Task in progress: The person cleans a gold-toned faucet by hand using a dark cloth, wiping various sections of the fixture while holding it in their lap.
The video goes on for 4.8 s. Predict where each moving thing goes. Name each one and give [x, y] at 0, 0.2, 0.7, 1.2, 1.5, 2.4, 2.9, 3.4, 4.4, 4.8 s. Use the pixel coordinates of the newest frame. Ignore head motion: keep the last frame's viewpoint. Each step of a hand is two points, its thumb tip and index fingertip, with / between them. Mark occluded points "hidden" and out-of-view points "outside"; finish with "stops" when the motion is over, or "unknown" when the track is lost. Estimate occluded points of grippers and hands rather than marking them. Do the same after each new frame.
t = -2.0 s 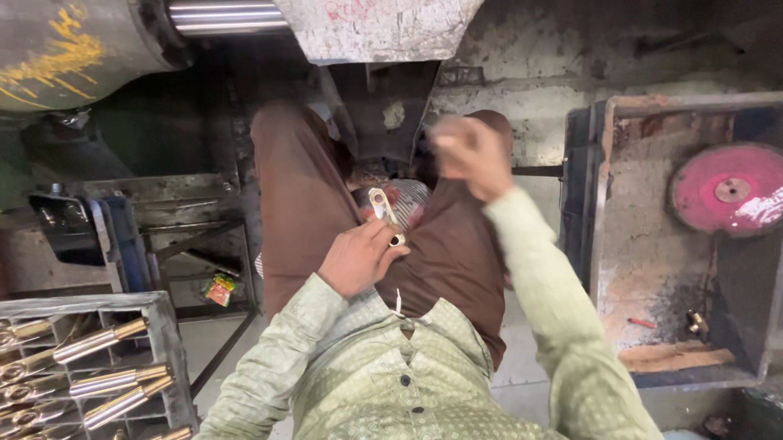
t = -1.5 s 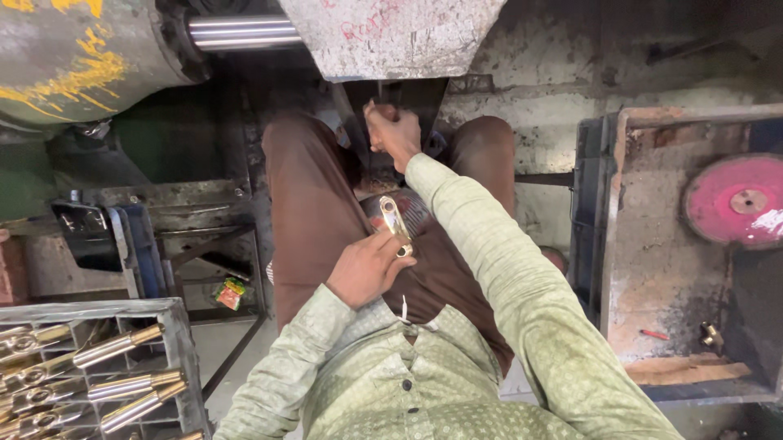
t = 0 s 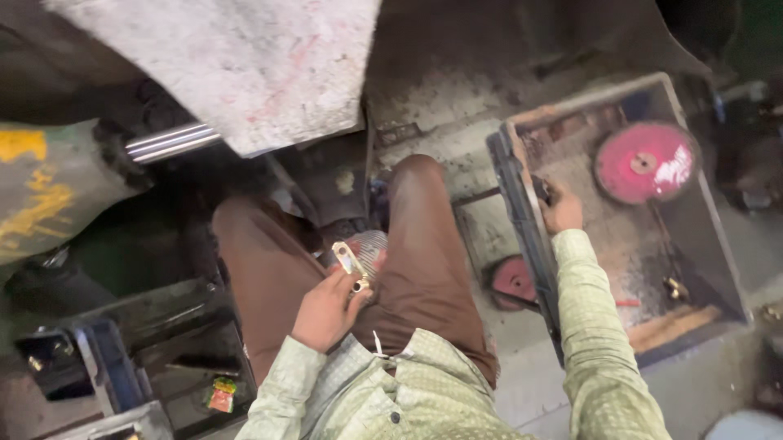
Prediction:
gold-toned faucet: [354, 269] [350, 269] [351, 269] [360, 293] [365, 289] [381, 251] [366, 245] [368, 246] [362, 235] [357, 226]
dark cloth: [542, 189] [543, 189] [416, 217] [354, 268] [360, 269] [307, 236] [302, 246] [237, 254] [300, 251] [297, 249]
left hand: [367, 293]/[359, 276] [367, 294]/[358, 278] [373, 300]/[366, 277] [371, 309]/[365, 288] [373, 304]/[367, 283] [309, 256]/[296, 222] [291, 241]/[298, 219] [252, 269]/[238, 247] [297, 239]/[306, 221] [297, 232]/[309, 220]
right hand: [537, 194]/[545, 181] [535, 190]/[540, 178] [432, 218]/[436, 208] [372, 262]/[365, 262] [378, 299]/[375, 271] [383, 262]/[384, 244] [370, 256]/[371, 240] [372, 259]/[372, 235] [368, 250]/[369, 228] [366, 240]/[364, 217]

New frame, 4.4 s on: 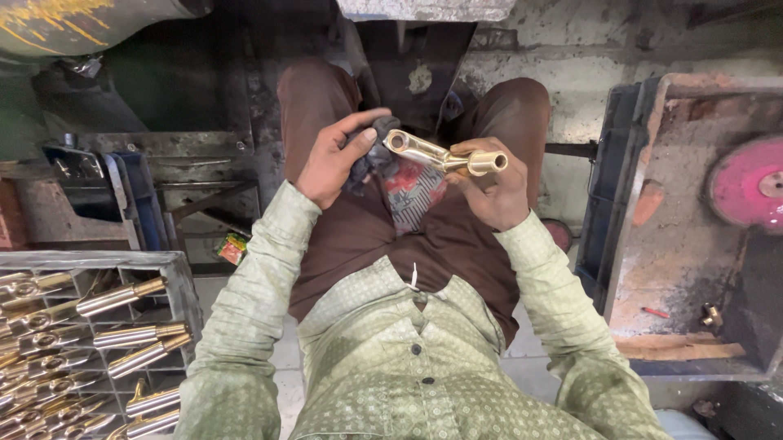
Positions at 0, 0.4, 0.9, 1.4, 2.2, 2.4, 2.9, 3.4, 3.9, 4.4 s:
gold-toned faucet: [445, 158] [443, 146] [442, 132] [441, 135] [416, 83] [415, 84] [417, 84] [418, 85] [419, 83] [444, 203]
dark cloth: [371, 150] [367, 147] [365, 129] [364, 122] [366, 69] [366, 74] [370, 77] [372, 78] [374, 71] [366, 183]
left hand: [373, 135]/[387, 118] [376, 128]/[391, 118] [373, 119]/[383, 103] [370, 106]/[384, 95] [359, 46]/[361, 45] [359, 48]/[355, 44] [363, 49]/[354, 40] [367, 43]/[361, 27] [365, 45]/[360, 46] [363, 177]/[383, 148]
right hand: [446, 177]/[458, 153] [446, 165]/[457, 138] [444, 150]/[456, 116] [440, 153]/[460, 126] [428, 77]/[429, 68] [426, 74]/[428, 67] [429, 75]/[433, 70] [428, 77]/[433, 75] [433, 70]/[432, 70] [445, 221]/[465, 190]

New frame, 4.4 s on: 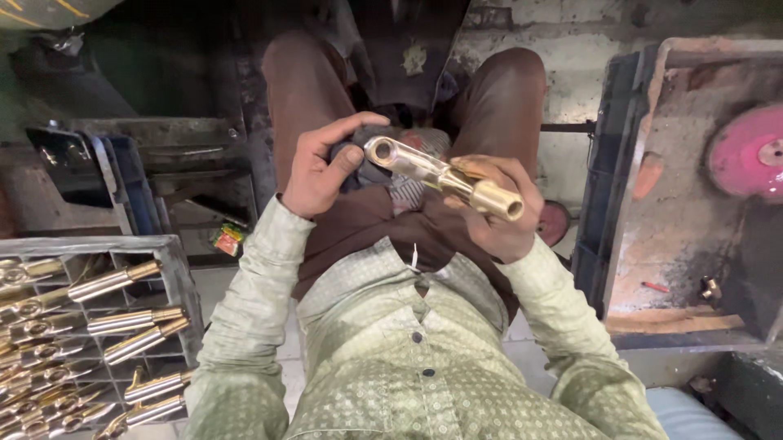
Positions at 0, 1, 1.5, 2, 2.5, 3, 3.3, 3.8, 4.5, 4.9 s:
gold-toned faucet: [443, 177] [427, 68] [419, 63] [421, 65] [420, 68] [425, 66] [453, 152] [457, 184] [430, 79] [421, 66]
dark cloth: [365, 156] [374, 66] [368, 64] [371, 66] [369, 69] [375, 58] [378, 134] [374, 163] [374, 62] [373, 61]
left hand: [362, 149]/[381, 121] [368, 32]/[376, 34] [359, 34]/[350, 32] [364, 33]/[359, 22] [361, 38]/[360, 29] [367, 26]/[371, 33] [381, 121]/[395, 107] [374, 156]/[392, 128] [369, 39]/[378, 35] [363, 27]/[352, 21]
right hand: [444, 196]/[464, 164] [436, 59]/[440, 49] [433, 50]/[436, 45] [434, 50]/[436, 46] [433, 51]/[438, 41] [435, 54]/[434, 57] [459, 174]/[476, 148] [453, 200]/[483, 172] [439, 78]/[447, 57] [433, 52]/[436, 51]

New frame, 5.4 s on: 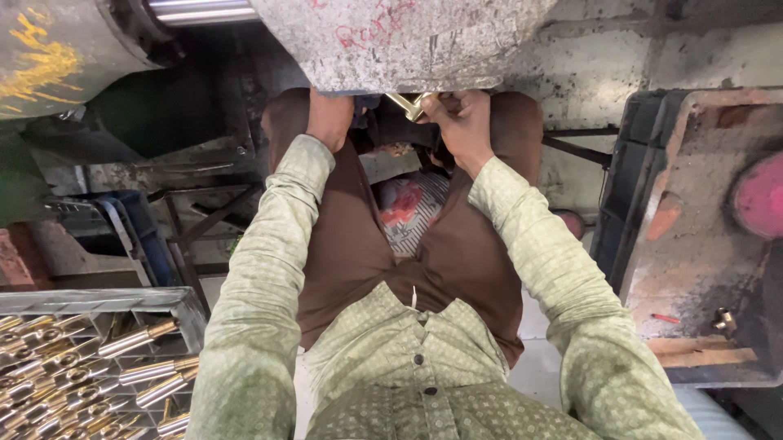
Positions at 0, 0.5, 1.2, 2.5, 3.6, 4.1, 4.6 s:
gold-toned faucet: [414, 110] [412, 105] [448, 288] [418, 96] [421, 90] [422, 89] [432, 242]
dark cloth: [365, 108] [363, 92] [365, 279] [372, 112] [378, 108] [379, 105] [356, 238]
left hand: [350, 75]/[349, 66] [347, 66]/[345, 66] [364, 284]/[380, 242] [360, 87]/[370, 85] [363, 83]/[376, 82] [364, 77]/[378, 82] [355, 226]/[370, 204]
right hand: [425, 100]/[426, 99] [423, 100]/[423, 99] [449, 293]/[473, 278] [437, 86]/[440, 86] [443, 79]/[447, 65] [441, 75]/[441, 74] [452, 253]/[456, 241]

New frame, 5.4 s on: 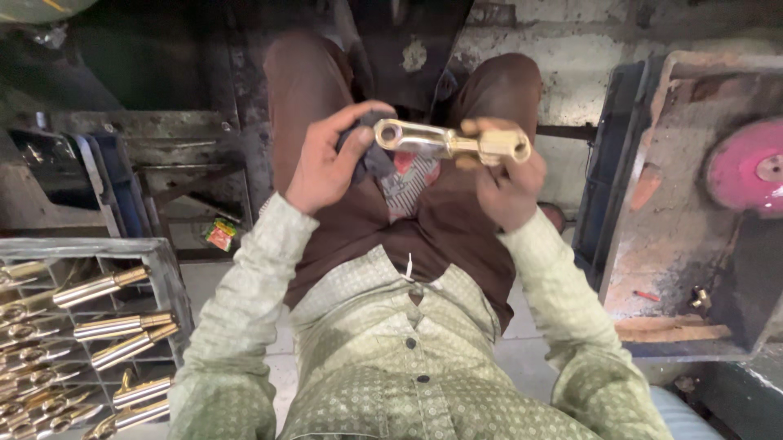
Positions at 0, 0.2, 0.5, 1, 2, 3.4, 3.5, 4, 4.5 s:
gold-toned faucet: [453, 143] [432, 76] [422, 55] [424, 56] [428, 57] [413, 244] [413, 243] [414, 240] [457, 194]
dark cloth: [373, 149] [375, 88] [375, 72] [378, 69] [384, 70] [360, 184] [360, 184] [362, 180] [336, 170]
left hand: [368, 135]/[382, 118] [373, 59]/[379, 56] [366, 39]/[375, 42] [364, 43]/[377, 50] [369, 47]/[379, 54] [364, 167]/[398, 155] [365, 166]/[398, 156] [367, 163]/[397, 155] [320, 156]/[345, 147]
right hand: [466, 152]/[480, 128] [444, 72]/[450, 49] [438, 48]/[442, 40] [443, 50]/[446, 40] [447, 51]/[450, 38] [402, 262]/[439, 249] [403, 263]/[441, 248] [403, 260]/[440, 245] [474, 192]/[476, 184]

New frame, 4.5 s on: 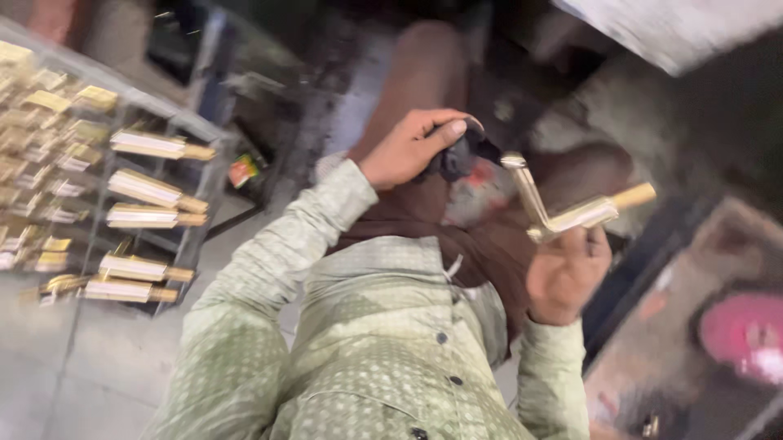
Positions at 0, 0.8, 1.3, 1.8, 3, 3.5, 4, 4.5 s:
gold-toned faucet: [553, 221] [427, 136] [468, 210] [506, 238] [243, 148] [286, 132] [394, 116] [574, 181]
dark cloth: [462, 152] [337, 182] [391, 160] [414, 166] [270, 221] [271, 214] [336, 198] [348, 184]
left hand: [462, 132]/[478, 137] [342, 173]/[350, 160] [406, 143]/[421, 133] [429, 176]/[458, 133] [290, 203]/[286, 197] [295, 196]/[271, 186] [366, 183]/[344, 169] [486, 206]/[492, 183]
right hand: [573, 226]/[574, 221] [446, 165]/[407, 159] [464, 214]/[434, 192] [515, 222]/[474, 216] [547, 110]/[516, 118] [542, 124]/[517, 130] [488, 166]/[465, 150] [499, 191]/[488, 164]

